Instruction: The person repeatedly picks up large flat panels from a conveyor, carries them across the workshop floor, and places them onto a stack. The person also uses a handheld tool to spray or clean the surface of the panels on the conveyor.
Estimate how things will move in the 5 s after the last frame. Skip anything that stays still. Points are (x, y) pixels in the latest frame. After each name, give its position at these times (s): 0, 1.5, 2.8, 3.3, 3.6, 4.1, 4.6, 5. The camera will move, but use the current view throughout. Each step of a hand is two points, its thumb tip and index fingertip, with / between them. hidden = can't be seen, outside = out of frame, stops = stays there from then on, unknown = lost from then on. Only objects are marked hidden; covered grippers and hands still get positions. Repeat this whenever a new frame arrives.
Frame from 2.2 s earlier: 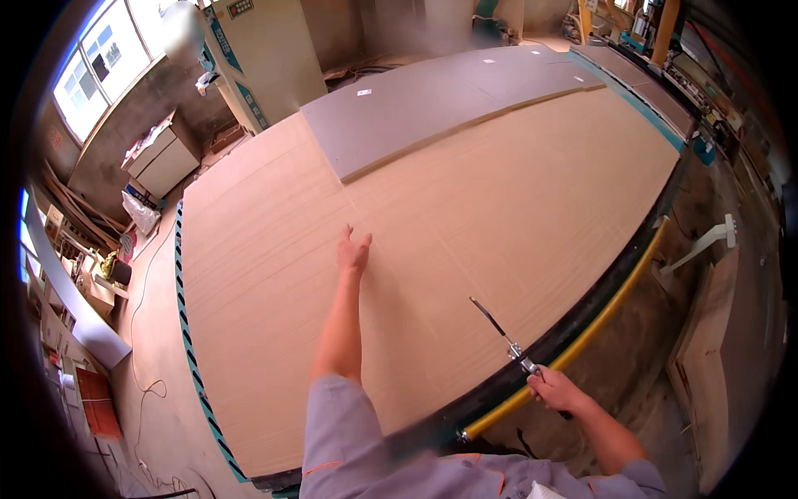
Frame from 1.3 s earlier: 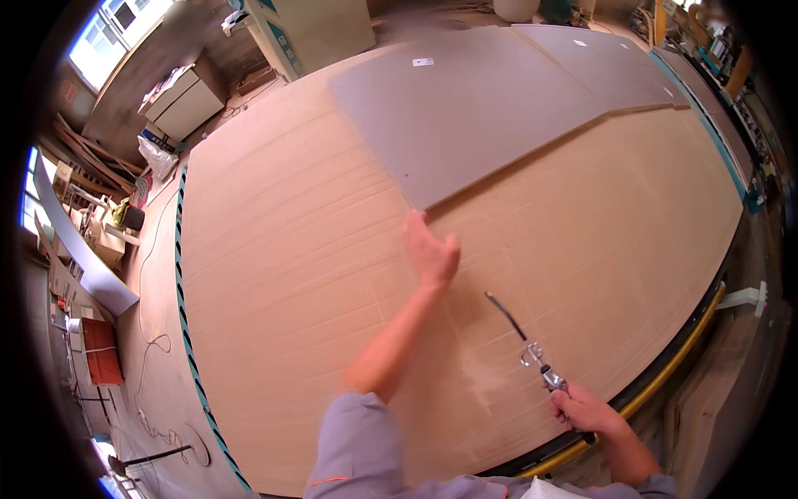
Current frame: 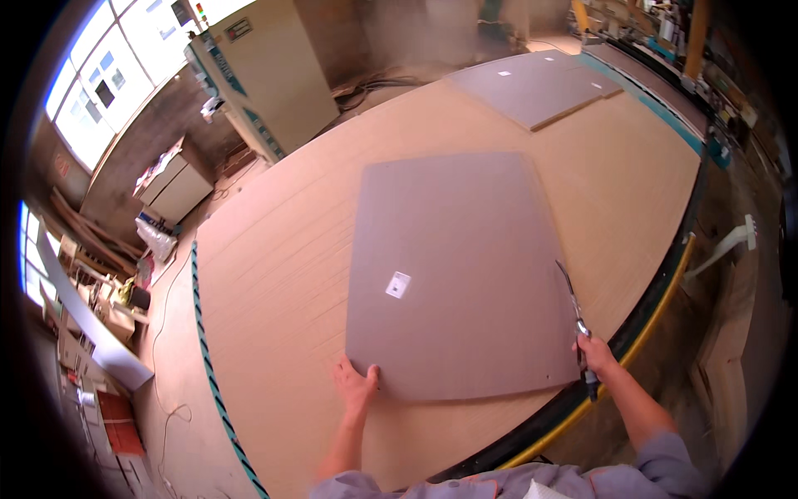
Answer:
large grey-brown panel with label: (455, 277) outside hidden hidden hidden hidden hidden hidden
left hand: (372, 368)/(343, 356) outside unknown
right hand: (580, 335)/(574, 351) (565, 407)/(561, 406) unknown

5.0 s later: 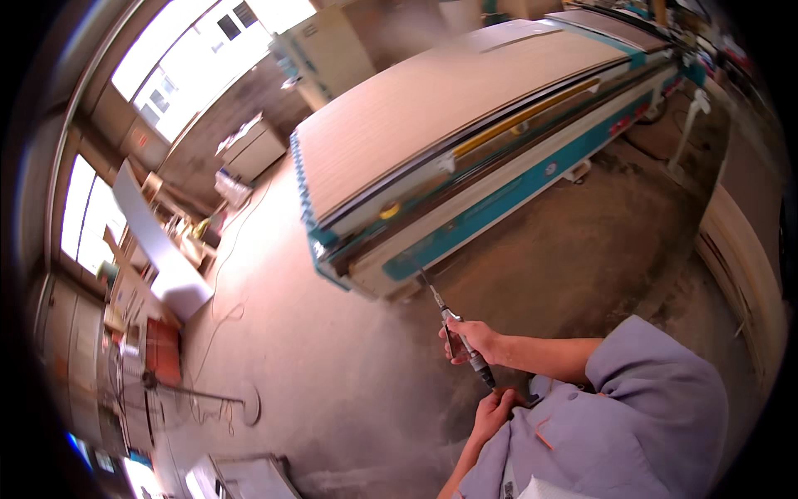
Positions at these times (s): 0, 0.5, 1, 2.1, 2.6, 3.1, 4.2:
metal air blow gun with hose: (451, 322) (550, 154) (577, 112) (559, 61) (554, 44) (534, 35) (560, 57)
large grey-brown panel with label: (501, 35) (501, 35) (501, 35) (501, 35) (490, 30) (494, 35) (504, 63)
left hand: (512, 393)/(518, 391) (571, 238)/(575, 253) (588, 152)/(590, 164) (504, 78)/(495, 73) (478, 59)/(469, 55) (467, 61)/(459, 60) (500, 108)/(480, 110)
right hand: (449, 319)/(445, 337) (558, 153)/(541, 156) (582, 109)/(570, 112) (561, 60)/(562, 66) (555, 43)/(555, 49) (533, 34)/(536, 38) (560, 58)/(562, 62)

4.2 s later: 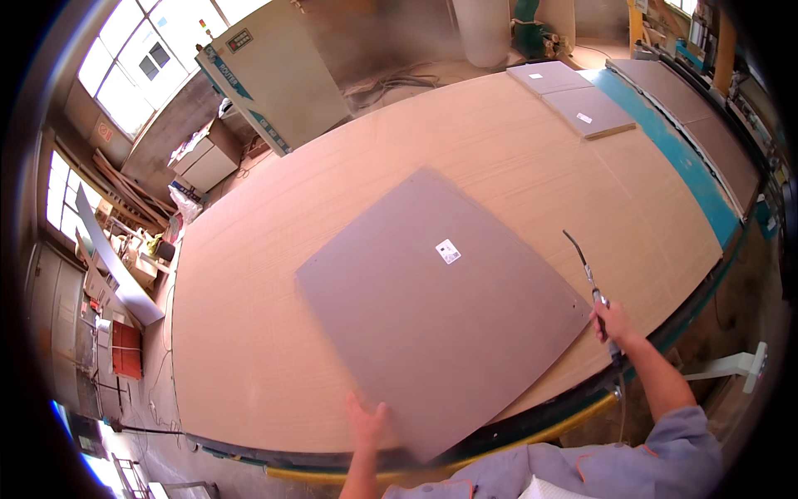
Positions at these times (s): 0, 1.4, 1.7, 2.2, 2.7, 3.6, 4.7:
metal air blow gun with hose: (598, 299) (568, 449) outside outside outside hidden outside
large grey-brown panel with label: (436, 312) outside outside hidden hidden hidden hidden
left hand: (382, 404)/(349, 393) outside outside unknown
right hand: (598, 303)/(594, 318) (567, 434)/(558, 442) outside outside outside unknown

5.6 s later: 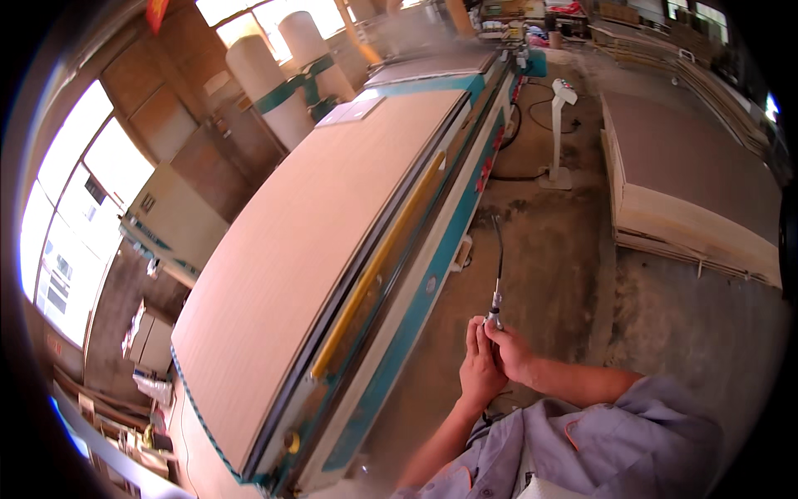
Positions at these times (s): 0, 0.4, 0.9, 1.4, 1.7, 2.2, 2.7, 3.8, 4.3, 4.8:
metal air blow gun with hose: (495, 312) (450, 212) (351, 182) (373, 143) (354, 164) (346, 171) stops
small grey-brown panel with label: (359, 110) (359, 110) (359, 110) (359, 110) (359, 110) (358, 113) (357, 111) (358, 152) stops
small grey-brown panel with label: (334, 115) (334, 115) (334, 115) (334, 115) (334, 115) (334, 115) (334, 115) (341, 116) (348, 113) (421, 113)
left hand: (500, 353)/(481, 325) (442, 232)/(436, 217) (356, 185)/(357, 199) (378, 148)/(375, 157) (358, 168)/(350, 173) (373, 167)/(361, 167) (361, 139)/(350, 134) (338, 151)/(331, 153) (338, 149)/(333, 151) (379, 137)/(371, 138)
right hand: (491, 321)/(477, 323) (564, 269)/(561, 269) (525, 147)/(522, 152) (480, 122)/(480, 128) (443, 110)/(445, 114) (378, 110)/(379, 105) (384, 113)/(382, 112) (329, 131)/(330, 129) (366, 113)/(363, 113) (442, 101)/(438, 97)

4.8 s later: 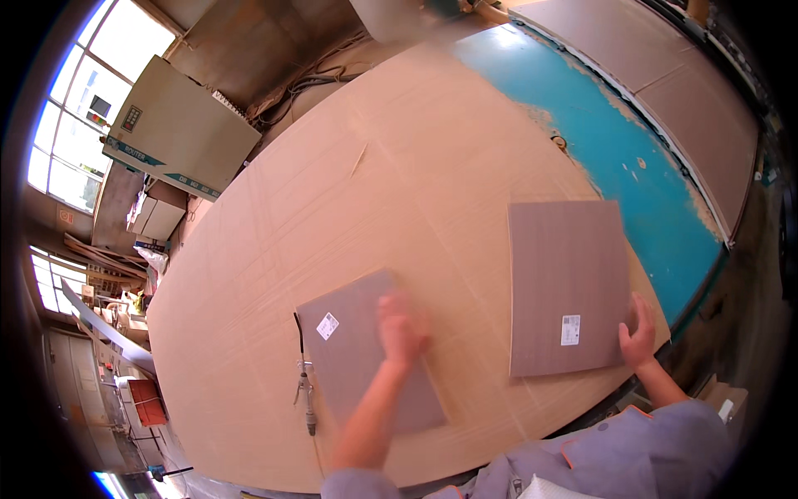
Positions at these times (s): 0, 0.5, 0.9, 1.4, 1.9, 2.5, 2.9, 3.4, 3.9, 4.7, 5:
small grey-brown panel with label: (368, 353) (368, 353) (368, 353) (401, 385) (447, 471) outside outside hidden hidden hidden hidden
small grey-brown panel with label: (569, 287) (525, 340) (386, 356) (409, 360) (483, 444) outside outside hidden outside outside outside
left hand: (422, 314)/(404, 295) (494, 371)/(459, 351) (356, 378)/(325, 368) (399, 420)/(371, 411) outside/(467, 495) outside unknown
right hand: (621, 329)/(628, 302) (581, 363)/(586, 336) (441, 369)/(443, 338) (482, 388)/(480, 357) (518, 445)/(513, 428) outside outside unknown

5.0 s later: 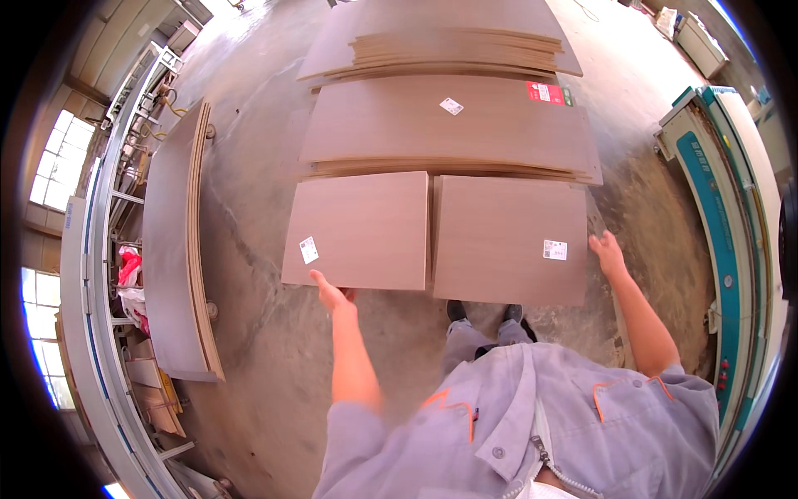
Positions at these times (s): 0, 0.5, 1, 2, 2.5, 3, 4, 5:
metal air blow gun with hose: (780, 286) (780, 286) (780, 286) (780, 286) (780, 286) (780, 286) (766, 292) (755, 293)
small grey-brown panel with label: (359, 231) (360, 230) (331, 226) hidden hidden hidden hidden hidden
small grey-brown panel with label: (510, 240) (498, 240) (439, 228) hidden hidden hidden hidden hidden
left hand: (316, 272)/(328, 279) (379, 263)/(380, 274) (439, 357)/(431, 359) (707, 213)/(701, 211) (720, 255)/(715, 253) (753, 269)/(749, 265) (772, 275)/(769, 278) (763, 249)/(759, 247)
right hand: (590, 243)/(600, 236) (561, 262)/(566, 250) (632, 311)/(629, 308) (639, 378)/(633, 378) (735, 332)/(734, 332) (763, 304)/(764, 308) (778, 289)/(778, 281) (770, 280)/(767, 282)

